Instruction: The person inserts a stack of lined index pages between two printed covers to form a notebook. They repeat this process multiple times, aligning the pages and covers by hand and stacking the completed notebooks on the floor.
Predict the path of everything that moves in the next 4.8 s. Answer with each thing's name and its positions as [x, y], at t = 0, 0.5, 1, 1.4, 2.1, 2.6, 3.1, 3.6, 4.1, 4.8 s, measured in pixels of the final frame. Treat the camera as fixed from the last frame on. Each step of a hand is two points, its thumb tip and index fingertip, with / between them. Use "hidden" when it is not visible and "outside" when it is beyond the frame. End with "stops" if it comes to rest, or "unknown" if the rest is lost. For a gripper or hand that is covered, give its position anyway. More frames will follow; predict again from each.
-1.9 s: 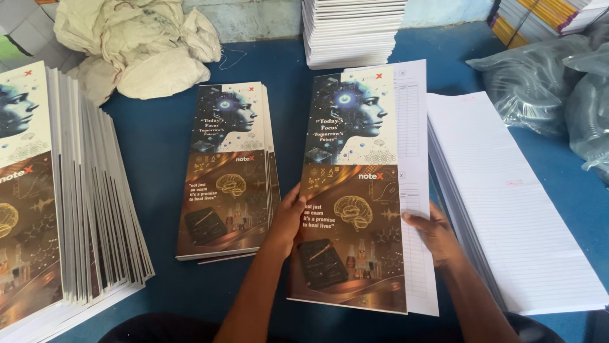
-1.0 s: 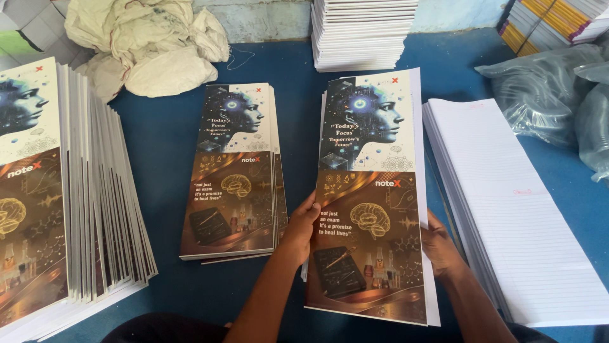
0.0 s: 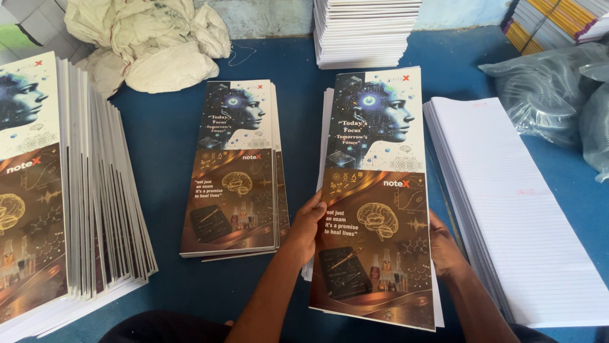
noteX notebook with pages inside: [374, 191] [371, 185] [368, 185] [364, 182] [361, 185] [359, 190] [361, 188] stops
left hand: [324, 202]/[329, 190] [319, 200]/[322, 186] [315, 200]/[317, 187] [312, 197]/[314, 184] [317, 201]/[314, 181] [315, 221]/[311, 192] [316, 217]/[311, 190] [320, 213]/[316, 184] [325, 232]/[312, 205] [324, 244]/[300, 197]
right hand: [410, 223]/[408, 202] [400, 228]/[401, 205] [399, 223]/[397, 214] [400, 224]/[400, 214] [390, 232]/[389, 220] [389, 240]/[390, 214] [418, 217]/[407, 207] [394, 226]/[394, 217] [394, 221]/[396, 205] [381, 242]/[394, 216]

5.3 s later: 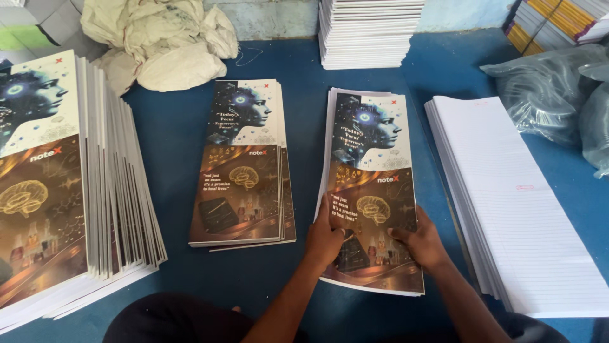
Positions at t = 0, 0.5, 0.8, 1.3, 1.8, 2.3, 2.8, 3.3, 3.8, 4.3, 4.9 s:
noteX notebook with pages inside: [371, 185] [348, 158] [300, 140] [189, 125] [84, 145] [32, 168] [39, 172] [43, 168] [50, 164] [38, 161] [38, 161]
left hand: [339, 232]/[321, 193] [312, 204]/[291, 162] [267, 193]/[240, 148] [164, 192]/[132, 148] [63, 224]/[18, 185] [6, 242]/outside [14, 242]/outside [27, 222]/outside [44, 228]/outside [113, 144]/[80, 110] [286, 176]/[286, 163]
right hand: [388, 229]/[397, 207] [372, 202]/[380, 178] [333, 185]/[336, 160] [232, 172]/[237, 142] [137, 186]/[144, 151] [97, 200]/[102, 164] [93, 204]/[112, 173] [87, 206]/[129, 179] [86, 203]/[127, 188] [197, 151]/[201, 161] [321, 178]/[322, 174]

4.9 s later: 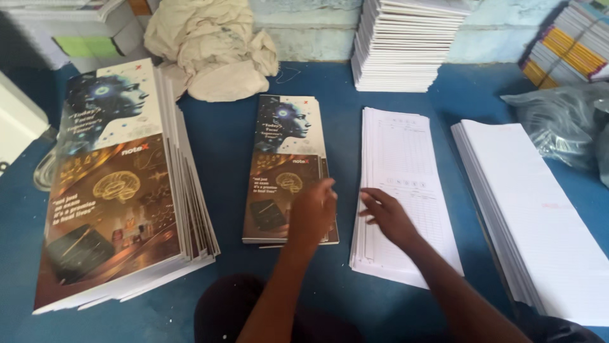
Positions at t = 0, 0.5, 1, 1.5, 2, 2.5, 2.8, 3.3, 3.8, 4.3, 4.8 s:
folded white index sheet: [405, 189] [405, 189] [405, 189] [405, 189] [405, 189] [406, 195] [406, 194] [407, 194] [406, 195] [407, 200] [389, 196]
left hand: [334, 193]/[332, 181] [365, 239]/[368, 224] [384, 278]/[386, 248] [384, 277]/[385, 260] [383, 277]/[384, 253] [385, 279]/[384, 255] [386, 266]/[383, 260] [398, 252]/[385, 258] [409, 254]/[383, 233] [367, 232]/[364, 223] [329, 225]/[312, 208]
right hand: [364, 196]/[361, 191] [427, 241]/[438, 232] [430, 262]/[446, 245] [428, 264]/[442, 245] [419, 264]/[442, 242] [409, 267]/[431, 241] [415, 256]/[444, 230] [424, 248]/[414, 244] [393, 274]/[388, 257] [398, 272]/[399, 244] [401, 270]/[403, 245]

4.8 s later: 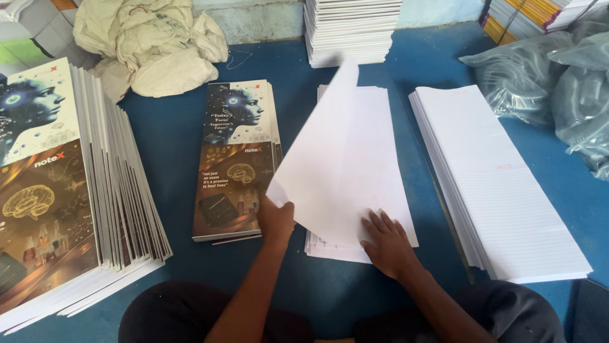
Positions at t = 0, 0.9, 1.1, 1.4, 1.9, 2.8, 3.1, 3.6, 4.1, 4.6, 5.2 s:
folded bundle of lined pages: [496, 174] [496, 174] [496, 174] [496, 174] [496, 174] [496, 174] [495, 176] [491, 174] [484, 177] stops
left hand: [288, 204]/[271, 190] [277, 218]/[270, 214] [273, 220]/[263, 214] [269, 225]/[258, 218] [272, 225]/[254, 211] [283, 205]/[283, 196] [285, 205]/[285, 197] [289, 204]/[289, 197] [291, 218]/[268, 205] [290, 225]/[263, 211] [284, 212]/[278, 208]
right hand: [363, 241]/[365, 217] [374, 246]/[375, 221] [374, 247]/[378, 223] [376, 247]/[381, 226] [380, 240]/[387, 224] [457, 208]/[476, 189] [466, 220]/[478, 201] [451, 207]/[467, 196] [472, 203]/[515, 205] [482, 205]/[537, 205] [511, 191]/[515, 190]

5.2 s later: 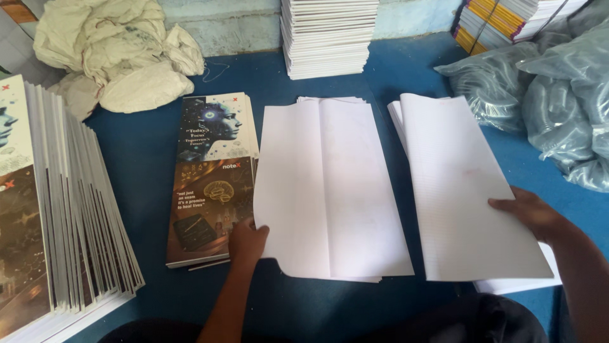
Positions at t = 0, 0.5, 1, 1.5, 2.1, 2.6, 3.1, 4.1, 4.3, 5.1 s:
folded white index sheet: [325, 185] [322, 182] [311, 186] [317, 187] [349, 193] [334, 198] [333, 199] [331, 200] [328, 200] [323, 213]
folded bundle of lined pages: [462, 184] [439, 164] [375, 172] [359, 177] hidden hidden hidden hidden hidden hidden
left hand: [265, 229]/[259, 224] [267, 215]/[266, 202] [276, 218]/[275, 194] [316, 221]/[314, 194] [296, 216]/[289, 208] [285, 201]/[299, 195] [287, 204]/[298, 199] [292, 204]/[299, 201] [302, 208]/[300, 202] [297, 214]/[296, 210]
right hand: [490, 199]/[493, 196] [468, 180]/[468, 166] [399, 187]/[403, 173] [381, 196]/[385, 182] [377, 212]/[375, 196] [364, 219]/[360, 204] [362, 224]/[359, 206] [362, 224]/[359, 210] [357, 229]/[355, 209] [364, 209]/[358, 217]

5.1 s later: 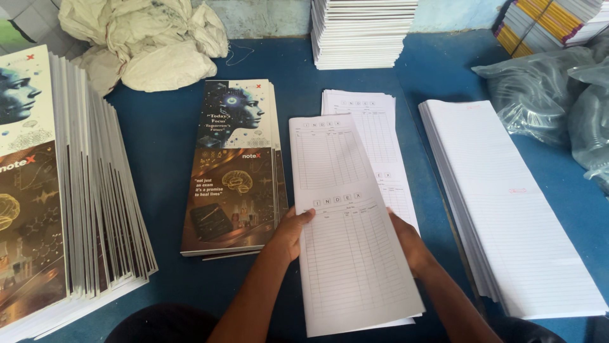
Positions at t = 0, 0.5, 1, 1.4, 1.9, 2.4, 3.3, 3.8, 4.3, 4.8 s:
folded white index sheet: [342, 212] [342, 212] [345, 200] [373, 186] [379, 189] [380, 188] [394, 178] [453, 148] [431, 154] [401, 180]
printed noteX cover: [233, 163] [233, 163] [233, 163] [233, 163] [238, 168] [234, 168] [300, 159] [328, 170] [327, 171] [336, 183]
left hand: [314, 210]/[314, 205] [316, 211]/[315, 205] [319, 203]/[317, 196] [288, 206]/[257, 191] [287, 224]/[270, 213] [285, 228]/[261, 205] [291, 190]/[291, 190] [335, 200]/[335, 210] [346, 205]/[342, 219] [374, 231]/[367, 233]
right hand: [386, 211]/[377, 219] [377, 220]/[369, 229] [371, 231]/[371, 216] [395, 220]/[395, 208] [399, 221]/[400, 209] [400, 221]/[402, 209] [417, 211]/[417, 193] [483, 185]/[483, 168] [451, 185]/[453, 169] [408, 207]/[408, 196]

